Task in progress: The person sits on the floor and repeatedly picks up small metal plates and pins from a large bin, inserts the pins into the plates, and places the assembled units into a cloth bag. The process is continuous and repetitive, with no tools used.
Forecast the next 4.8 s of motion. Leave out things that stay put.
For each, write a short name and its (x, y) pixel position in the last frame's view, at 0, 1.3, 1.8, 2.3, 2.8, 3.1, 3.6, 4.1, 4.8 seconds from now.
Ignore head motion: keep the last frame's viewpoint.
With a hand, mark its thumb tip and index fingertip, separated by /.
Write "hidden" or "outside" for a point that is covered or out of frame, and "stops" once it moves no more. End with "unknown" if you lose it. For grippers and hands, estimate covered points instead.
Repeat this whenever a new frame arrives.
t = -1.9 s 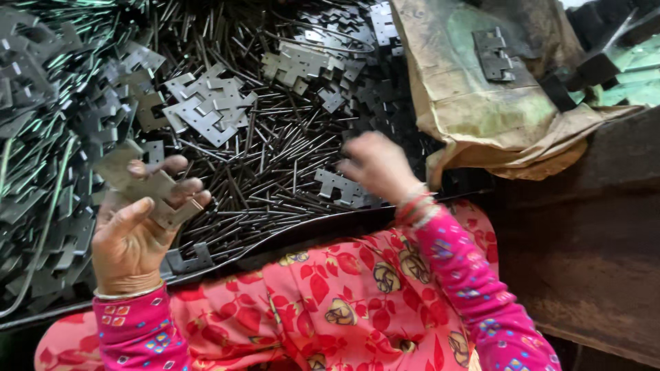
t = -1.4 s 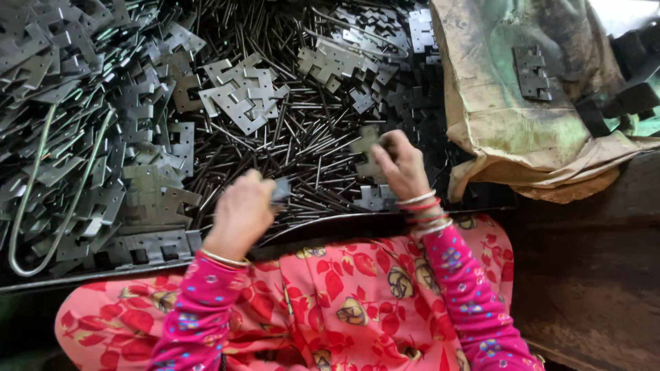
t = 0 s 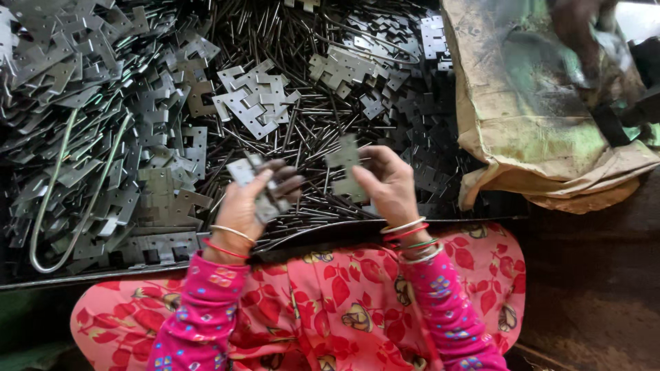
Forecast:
notched metal hinge plate: (256, 188) (387, 127) (554, 78) (540, 83) hidden hidden hidden hidden hidden
tabbed metal hinge plate: (345, 168) (393, 130) (560, 78) (543, 84) hidden hidden hidden hidden hidden
notched metal hinge plate: hidden hidden (177, 110) (165, 145) (307, 189) (282, 173) (241, 165) (283, 184) (308, 180)
tabbed metal hinge plate: hidden hidden hidden hidden (402, 159) (369, 186) (371, 176) (291, 184) (313, 180)
left hand: (264, 173)/(278, 166) (245, 127)/(242, 122) (175, 135)/(164, 118) (161, 142)/(164, 123) (300, 205)/(294, 192) (280, 194)/(265, 188) (244, 151)/(254, 146) (274, 168)/(296, 164) (234, 214)/(229, 212)
right hand: (354, 166)/(356, 155) (405, 146)/(410, 136) (546, 82)/(571, 72) (374, 204)/(376, 179) (396, 154)/(400, 151) (356, 191)/(358, 176) (363, 167)/(362, 166) (315, 163)/(316, 157) (321, 186)/(316, 182)

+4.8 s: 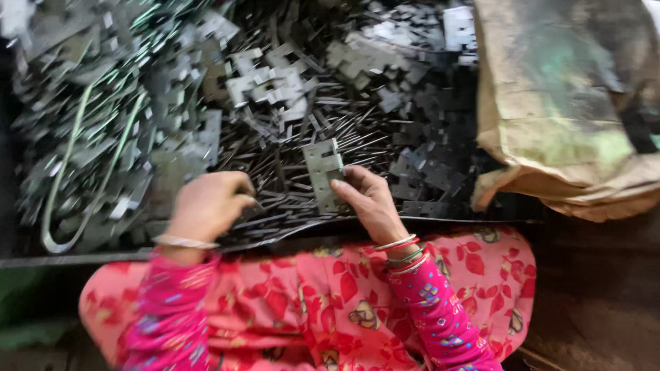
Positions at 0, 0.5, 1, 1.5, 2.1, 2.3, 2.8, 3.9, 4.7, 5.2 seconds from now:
notched metal hinge plate: (324, 175) (590, 49) (600, 72) (600, 72) hidden hidden hidden hidden hidden hidden
tabbed metal hinge plate: (329, 175) (596, 51) (604, 75) (604, 75) hidden hidden hidden hidden hidden hidden
notched metal hinge plate: hidden (130, 173) (247, 164) (347, 186) (260, 146) (291, 166) (311, 174) (579, 77) hidden hidden
tabbed metal hinge plate: hidden hidden hidden (408, 162) (399, 159) (364, 162) (318, 175) (586, 79) hidden hidden
notched metal hinge plate: hidden (230, 173) (238, 171) (248, 170) (248, 170) (248, 170) (248, 170) (239, 152) (288, 157) (279, 150)
tabbed metal hinge plate: hidden hidden hidden hidden hidden hidden hidden hidden (406, 161) (355, 178)
left hand: (246, 202)/(241, 200) (107, 139)/(131, 134) (249, 142)/(269, 153) (331, 192)/(337, 181) (280, 136)/(289, 135) (294, 150)/(312, 152) (308, 154)/(333, 150) (218, 132)/(226, 134) (298, 169)/(287, 161) (287, 161)/(276, 155)
right hand: (335, 180)/(330, 176) (580, 66)/(591, 61) (427, 160)/(433, 155) (409, 161)/(408, 149) (394, 161)/(405, 146) (362, 158)/(366, 147) (356, 166)/(354, 156) (607, 66)/(630, 66) (405, 180)/(412, 162) (379, 176)/(389, 161)

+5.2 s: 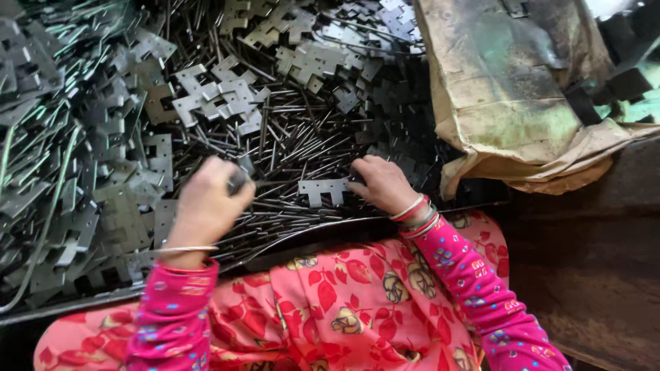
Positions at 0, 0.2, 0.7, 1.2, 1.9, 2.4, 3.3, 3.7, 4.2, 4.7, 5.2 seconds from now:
notched metal hinge plate: (240, 175) (154, 165) (280, 204) (270, 191) (308, 170) (517, 54) hidden hidden hidden hidden hidden
tabbed metal hinge plate: (324, 191) (318, 192) (289, 201) (276, 192) (313, 169) (523, 54) hidden hidden hidden hidden hidden
notched metal hinge plate: hidden hidden hidden hidden (176, 191) (56, 213) (183, 200) (167, 189) (244, 193) (299, 189) (521, 32)
tabbed metal hinge plate: hidden hidden hidden hidden hidden hidden (370, 170) (324, 151) (252, 194) (305, 188) (526, 33)
left hand: (250, 185)/(238, 180) (177, 147)/(191, 150) (270, 178)/(302, 187) (266, 173)/(292, 176) (152, 184)/(152, 181) (28, 197)/(35, 195) (195, 214)/(188, 205) (169, 168)/(192, 167) (233, 169)/(263, 164) (152, 197)/(120, 186) (44, 194)/(73, 181)
right hand: (347, 185)/(354, 169) (332, 200)/(334, 177) (312, 212)/(305, 207) (297, 201)/(292, 185) (333, 172)/(329, 165) (543, 45)/(564, 37) (369, 162)/(379, 156) (358, 152)/(352, 141) (280, 210)/(283, 188) (310, 193)/(304, 182) (516, 50)/(526, 41)

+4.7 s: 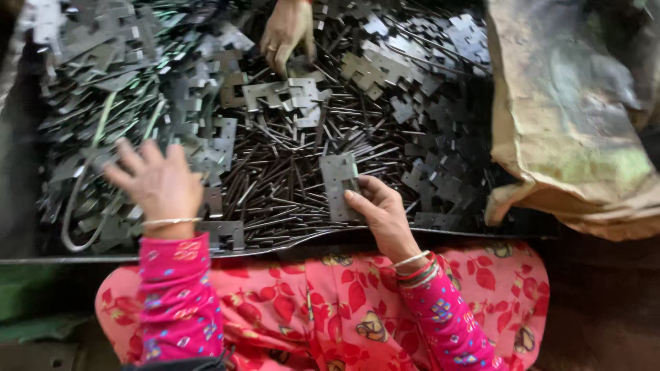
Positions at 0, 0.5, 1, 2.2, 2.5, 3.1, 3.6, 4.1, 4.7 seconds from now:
notched metal hinge plate: (340, 185) (596, 61) (608, 88) hidden hidden hidden hidden hidden hidden
tabbed metal hinge plate: (346, 185) (602, 63) (614, 92) hidden hidden hidden hidden hidden hidden
notched metal hinge plate: hidden (159, 151) (276, 189) (283, 185) (275, 165) (289, 178) (317, 191) (460, 111) (597, 86)
tabbed metal hinge plate: hidden hidden hidden (379, 170) (370, 176) (297, 182) (323, 190) (465, 112) (602, 90)
notched metal hinge plate: hidden hidden hidden hidden hidden hidden hidden (219, 150) (223, 166)
left hand: (202, 171)/(177, 157) (114, 153)/(138, 145) (250, 152)/(287, 167) (281, 196)/(272, 187) (284, 176)/(279, 170) (259, 148)/(303, 157) (302, 162)/(316, 169) (204, 141)/(195, 138) (209, 146)/(229, 158)
right hand: (348, 192)/(344, 181) (587, 79)/(599, 71) (470, 151)/(474, 149) (388, 181)/(391, 176) (384, 183)/(384, 180) (306, 198)/(315, 187) (331, 196)/(321, 188) (475, 139)/(478, 131) (458, 152)/(464, 155)

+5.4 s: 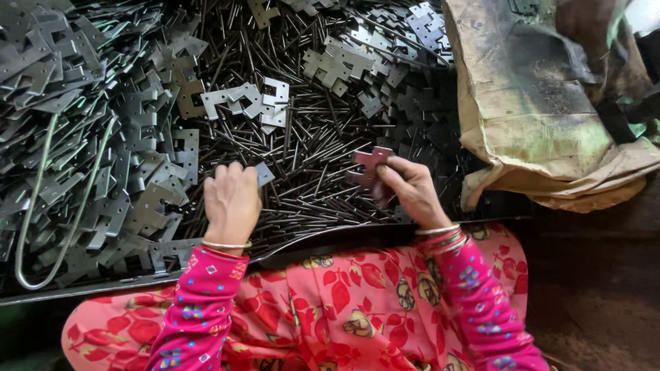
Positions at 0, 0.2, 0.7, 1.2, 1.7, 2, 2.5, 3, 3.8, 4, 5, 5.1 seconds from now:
notched metal hinge plate: (263, 174) (262, 176) (217, 179) (261, 189) (341, 171) (531, 61) (568, 81) hidden hidden hidden hidden hidden
tabbed metal hinge plate: (370, 170) (362, 195) (336, 180) (269, 189) (348, 171) (537, 62) (573, 83) hidden hidden hidden hidden hidden
notched metal hinge plate: hidden hidden hidden hidden hidden (177, 198) (144, 120) (177, 159) (286, 179) (272, 162) (281, 185) (293, 188)
tabbed metal hinge plate: hidden hidden hidden hidden hidden hidden hidden hidden (362, 158) (374, 149) (290, 185) (300, 188)
left hand: (251, 187)/(247, 183) (257, 185)/(251, 181) (219, 154)/(233, 150) (232, 158)/(272, 156) (179, 187)/(159, 181) (168, 183)/(166, 182) (142, 152)/(124, 133) (207, 157)/(205, 153) (272, 184)/(273, 181) (278, 168)/(274, 162) (277, 163)/(306, 162) (292, 165)/(315, 163)
right hand: (383, 169)/(370, 167) (383, 174)/(359, 181) (344, 181)/(343, 164) (289, 195)/(295, 172) (359, 181)/(357, 170) (530, 78)/(542, 71) (484, 125)/(488, 123) (404, 134)/(426, 138) (384, 150)/(372, 150) (402, 154)/(392, 146) (317, 199)/(319, 178) (311, 199)/(306, 182)

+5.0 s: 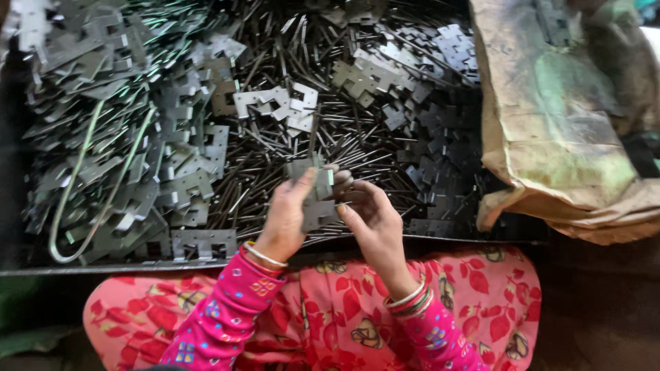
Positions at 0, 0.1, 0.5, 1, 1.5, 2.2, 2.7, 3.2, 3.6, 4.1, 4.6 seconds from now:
notched metal hinge plate: (312, 191) (323, 195) (358, 191) (626, 98) (621, 118) hidden hidden hidden hidden hidden hidden
tabbed metal hinge plate: (321, 192) (329, 195) (365, 187) (633, 99) (626, 121) hidden hidden hidden hidden hidden hidden
notched metal hinge plate: hidden hidden hidden (202, 157) (203, 167) (225, 161) (289, 178) (306, 207) (273, 178) (304, 195) (337, 188)
tabbed metal hinge plate: hidden hidden hidden hidden hidden hidden (365, 198) (366, 188) (390, 171) (311, 195) (345, 187)
left hand: (308, 170)/(334, 171) (322, 172)/(343, 173) (230, 173)/(213, 162) (207, 199)/(212, 176) (208, 202)/(215, 191) (201, 139)/(206, 141) (296, 201)/(293, 186) (293, 214)/(294, 204) (278, 162)/(293, 165) (300, 176)/(322, 175) (280, 185)/(258, 179)
right hand: (342, 207)/(346, 188) (336, 207)/(333, 190) (363, 197)/(357, 182) (618, 98)/(630, 91) (444, 170)/(451, 166) (409, 155)/(421, 146) (374, 193)/(380, 179) (375, 205)/(379, 189) (400, 168)/(396, 163) (343, 188)/(344, 175) (355, 189)/(348, 182)

